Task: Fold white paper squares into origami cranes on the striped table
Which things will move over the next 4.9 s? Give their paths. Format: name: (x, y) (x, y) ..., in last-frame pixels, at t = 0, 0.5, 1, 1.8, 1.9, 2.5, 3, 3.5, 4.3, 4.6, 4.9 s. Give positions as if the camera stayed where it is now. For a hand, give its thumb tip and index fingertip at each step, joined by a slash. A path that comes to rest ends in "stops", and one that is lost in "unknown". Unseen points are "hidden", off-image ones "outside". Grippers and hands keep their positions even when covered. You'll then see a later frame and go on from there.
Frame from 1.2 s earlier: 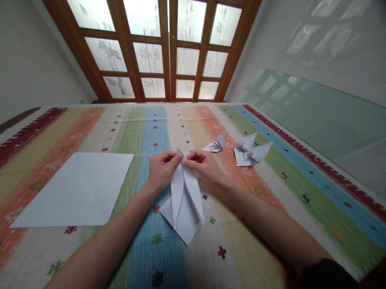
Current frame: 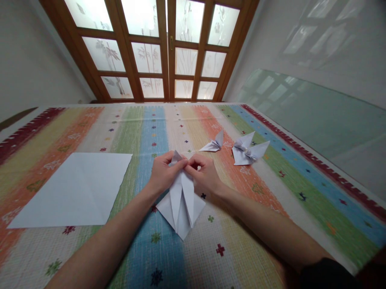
partly folded white origami paper: (182, 199) (178, 194) (183, 196) (181, 190) (181, 190) (179, 190) (179, 191) (181, 189) (181, 186) (183, 170) (185, 180)
left hand: (186, 160)/(186, 163) (185, 160)/(184, 162) (185, 163)/(186, 167) (176, 186)/(187, 178) (176, 189)/(185, 178) (177, 217)/(184, 180) (181, 215)/(182, 179) (182, 208)/(180, 178) (181, 211)/(174, 174) (161, 183)/(164, 161) (179, 212)/(180, 188)
right hand: (183, 164)/(188, 171) (183, 168)/(190, 174) (189, 175)/(190, 178) (187, 184)/(184, 182) (188, 184)/(184, 182) (190, 194)/(184, 190) (193, 205)/(181, 196) (195, 201)/(186, 190) (185, 182)/(181, 170) (187, 181)/(182, 182) (178, 203)/(181, 192)

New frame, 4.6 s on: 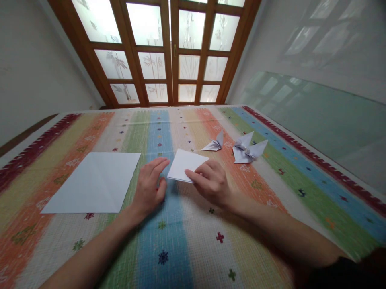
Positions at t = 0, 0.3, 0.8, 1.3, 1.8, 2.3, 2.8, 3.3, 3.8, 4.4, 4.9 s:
partly folded white origami paper: (186, 166) (188, 176) (186, 182) (191, 181) (190, 181) (185, 176) (185, 178) (185, 178) (186, 175) (188, 172) (189, 173)
left hand: (166, 178)/(169, 157) (182, 204)/(183, 184) (183, 216)/(181, 188) (189, 199)/(180, 175) (191, 202)/(186, 178) (182, 188)/(178, 191) (177, 188)/(178, 187) (177, 190)/(181, 181) (184, 189)/(187, 187) (187, 177)/(184, 185) (186, 175)/(183, 183)
right hand: (190, 176)/(185, 177) (181, 197)/(184, 188) (181, 199)/(179, 170) (197, 195)/(198, 169) (201, 183)/(197, 176) (195, 190)/(196, 190) (197, 192)/(199, 190) (200, 185)/(196, 186) (201, 182)/(196, 186) (200, 186)/(201, 188) (199, 183)/(201, 184)

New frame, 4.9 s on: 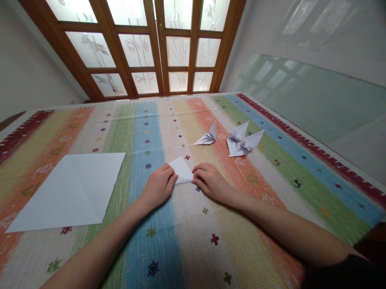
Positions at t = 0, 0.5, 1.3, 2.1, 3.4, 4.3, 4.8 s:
partly folded white origami paper: (180, 171) (180, 171) (176, 172) (177, 171) (175, 173) (173, 187) (171, 186)
left hand: (176, 174)/(174, 182) (178, 176)/(174, 181) (164, 178)/(168, 173) (187, 213)/(185, 182) (170, 216)/(174, 186) (167, 204)/(173, 183) (164, 200)/(173, 184)
right hand: (192, 180)/(194, 182) (190, 179)/(196, 181) (188, 178)/(194, 180) (195, 176)/(201, 177) (183, 166)/(173, 167) (184, 188)/(185, 190) (175, 180)/(181, 180)

